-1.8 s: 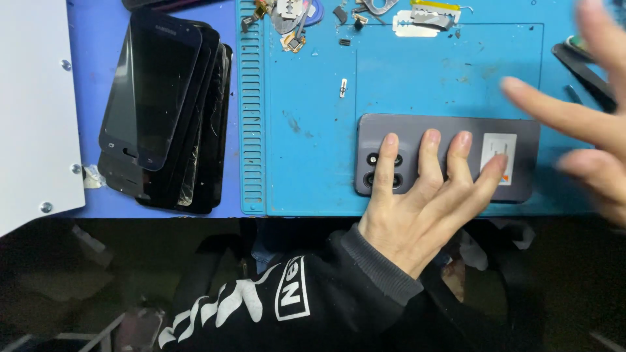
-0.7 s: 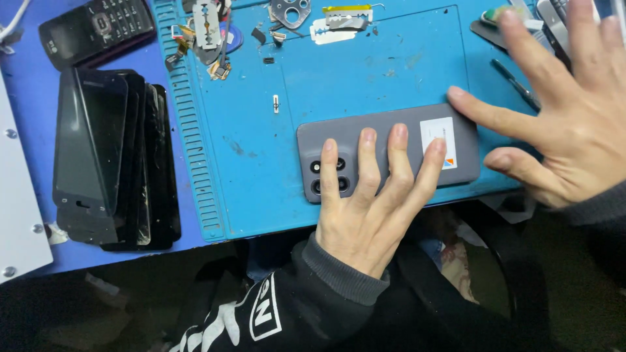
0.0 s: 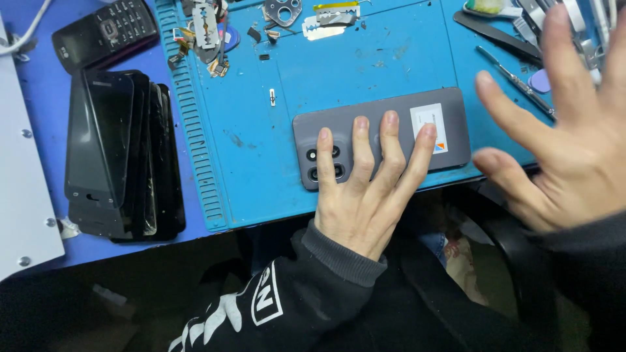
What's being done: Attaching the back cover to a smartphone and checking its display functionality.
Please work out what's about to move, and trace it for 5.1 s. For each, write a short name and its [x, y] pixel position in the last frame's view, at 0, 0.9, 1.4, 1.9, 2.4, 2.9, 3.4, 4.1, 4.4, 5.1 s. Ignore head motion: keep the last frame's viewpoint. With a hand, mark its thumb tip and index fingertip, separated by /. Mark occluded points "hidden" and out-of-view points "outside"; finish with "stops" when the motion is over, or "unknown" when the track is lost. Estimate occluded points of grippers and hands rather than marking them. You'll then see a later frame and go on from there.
gray Motorola smartphone: [380, 140] [380, 140] [380, 140] [389, 159] [450, 90] [412, 137] [398, 155] [371, 151] [360, 159] [337, 154]
left hand: [401, 171]/[429, 128] [438, 228]/[409, 115] [391, 195]/[379, 80] [379, 169]/[425, 135] [366, 213]/[353, 145] [372, 169]/[378, 149] [359, 171]/[370, 155] [355, 218]/[350, 121] [341, 216]/[338, 125] [366, 216]/[358, 132]
right hand: [479, 159]/[485, 95] [532, 205]/[547, 159] [536, 158]/[554, 113] [412, 140]/[384, 107] [502, 115]/[505, 75] [455, 161]/[436, 130] [466, 153]/[447, 126] [477, 185]/[434, 143] [521, 199]/[465, 156] [501, 201]/[492, 168]

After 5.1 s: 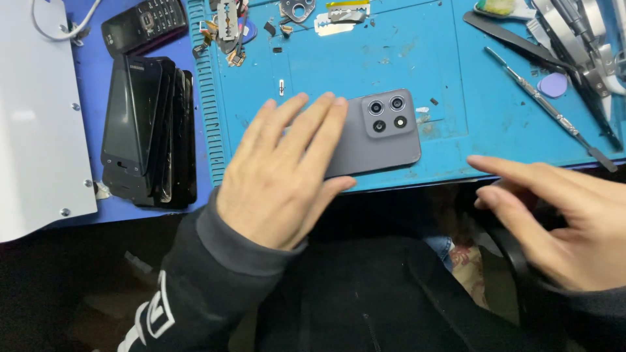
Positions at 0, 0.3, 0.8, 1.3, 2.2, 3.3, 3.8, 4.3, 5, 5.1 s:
tiny black phone part: [434, 101] [434, 101] [434, 101] [434, 101] [430, 106] [525, 147] [520, 156] [477, 117] hidden hidden
left hand: [350, 190]/[340, 102] [390, 221]/[410, 133] [390, 189]/[391, 129] [381, 173]/[388, 128] [375, 172]/[387, 134] [379, 171]/[388, 131] [382, 169]/[392, 128] [384, 172]/[394, 133] [364, 137]/[371, 108] [367, 130]/[373, 117]
right hand: [488, 187]/[481, 154] [460, 167]/[456, 125] [476, 143]/[465, 111] [469, 131]/[462, 106] [443, 111]/[424, 95] [524, 159]/[522, 152] [575, 153]/[570, 155] [490, 130]/[473, 109] [432, 158]/[420, 121] [411, 150]/[398, 120]

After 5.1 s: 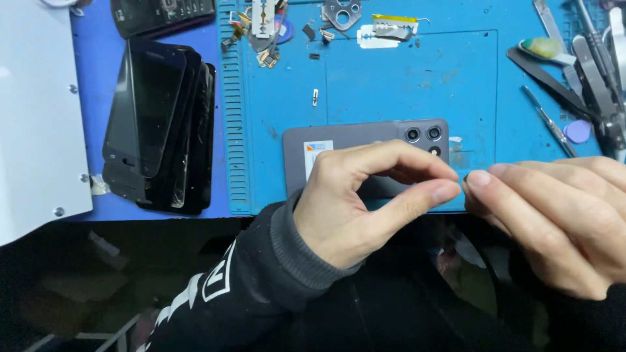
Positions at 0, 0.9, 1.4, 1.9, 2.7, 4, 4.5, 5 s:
tiny black phone part: hidden [449, 178] [446, 173] [448, 171] hidden [306, 79] stops
left hand: [441, 191]/[446, 174] [427, 177]/[438, 165] [426, 176]/[435, 166] [425, 172]/[436, 163] [393, 203]/[387, 200] [329, 229]/[326, 220] [321, 216]/[334, 222] [353, 207]/[359, 156]
right hand: [472, 205]/[471, 179] [456, 195]/[464, 172] [457, 196]/[467, 165] [455, 188]/[472, 164] [440, 242]/[416, 197] [331, 85]/[314, 69] unknown

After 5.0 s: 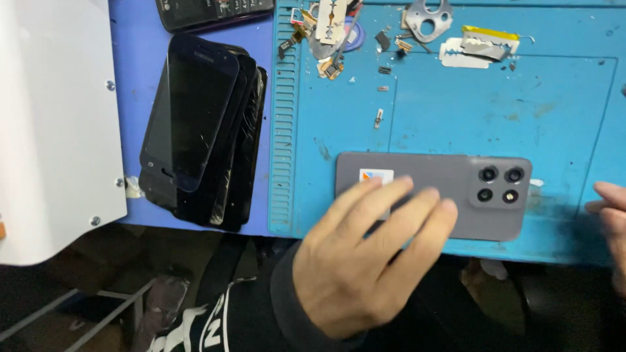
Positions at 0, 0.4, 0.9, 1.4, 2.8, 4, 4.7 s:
gray Motorola smartphone: [433, 196] [433, 196] [425, 205] [431, 205] [508, 236] outside [497, 227]
left hand: [422, 250]/[446, 201] [425, 252]/[453, 173] [417, 248]/[475, 167] [425, 256]/[501, 181] outside/[565, 319] [529, 290]/[594, 227] outside/[516, 199]
right hand: [611, 214]/[605, 201] [584, 266]/[588, 250] [569, 297]/[576, 278] [557, 286]/[580, 259] [508, 242]/[462, 191] outside outside

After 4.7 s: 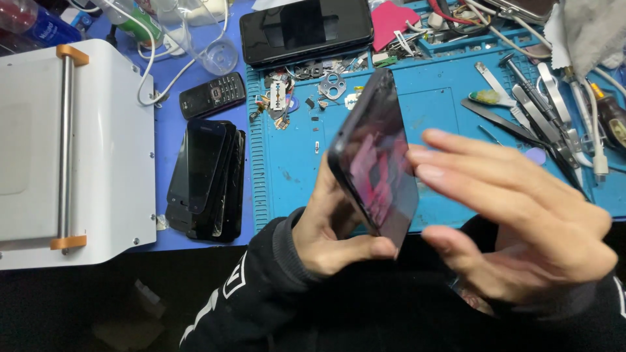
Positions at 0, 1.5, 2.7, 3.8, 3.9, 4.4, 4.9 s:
gray Motorola smartphone: [375, 164] [376, 180] [375, 175] [378, 176] [374, 178] [381, 178] [379, 182]
left hand: [390, 248]/[361, 134] [312, 189]/[395, 178] [314, 178]/[392, 176] [313, 179]/[391, 181] [311, 178]/[391, 178] [317, 186]/[393, 184] [319, 169]/[396, 164]
right hand: [420, 219]/[439, 163] [441, 163]/[433, 101] [436, 155]/[429, 98] [446, 172]/[439, 104] [444, 170]/[433, 103] [462, 181]/[442, 107] [460, 175]/[440, 98]

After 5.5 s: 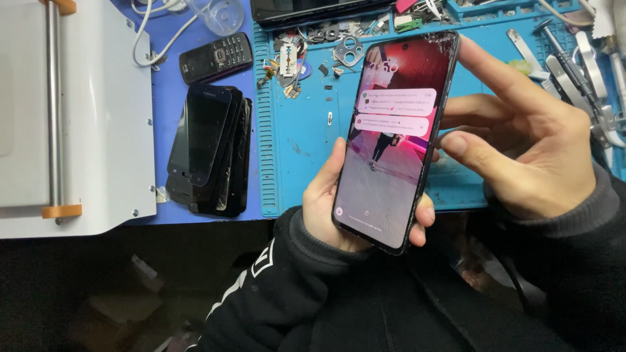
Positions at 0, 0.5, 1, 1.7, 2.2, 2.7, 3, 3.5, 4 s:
gray Motorola smartphone: [395, 144] [408, 148] [416, 142] [436, 124] [443, 109] [429, 138] [417, 148] [415, 128] [384, 111]
left hand: [332, 135]/[415, 135] [345, 137]/[424, 146] [351, 141]/[426, 154] [407, 185]/[417, 128] [447, 176]/[385, 97] [381, 167]/[371, 110] [382, 161]/[391, 163] [378, 172]/[378, 128] [389, 179]/[366, 98]
right hand: [450, 143]/[462, 43] [460, 125]/[478, 49] [481, 117]/[485, 57] [504, 122]/[473, 61] [464, 164]/[458, 115] [469, 143]/[462, 105] [460, 149]/[455, 98] [464, 127]/[463, 90] [421, 145]/[410, 102]

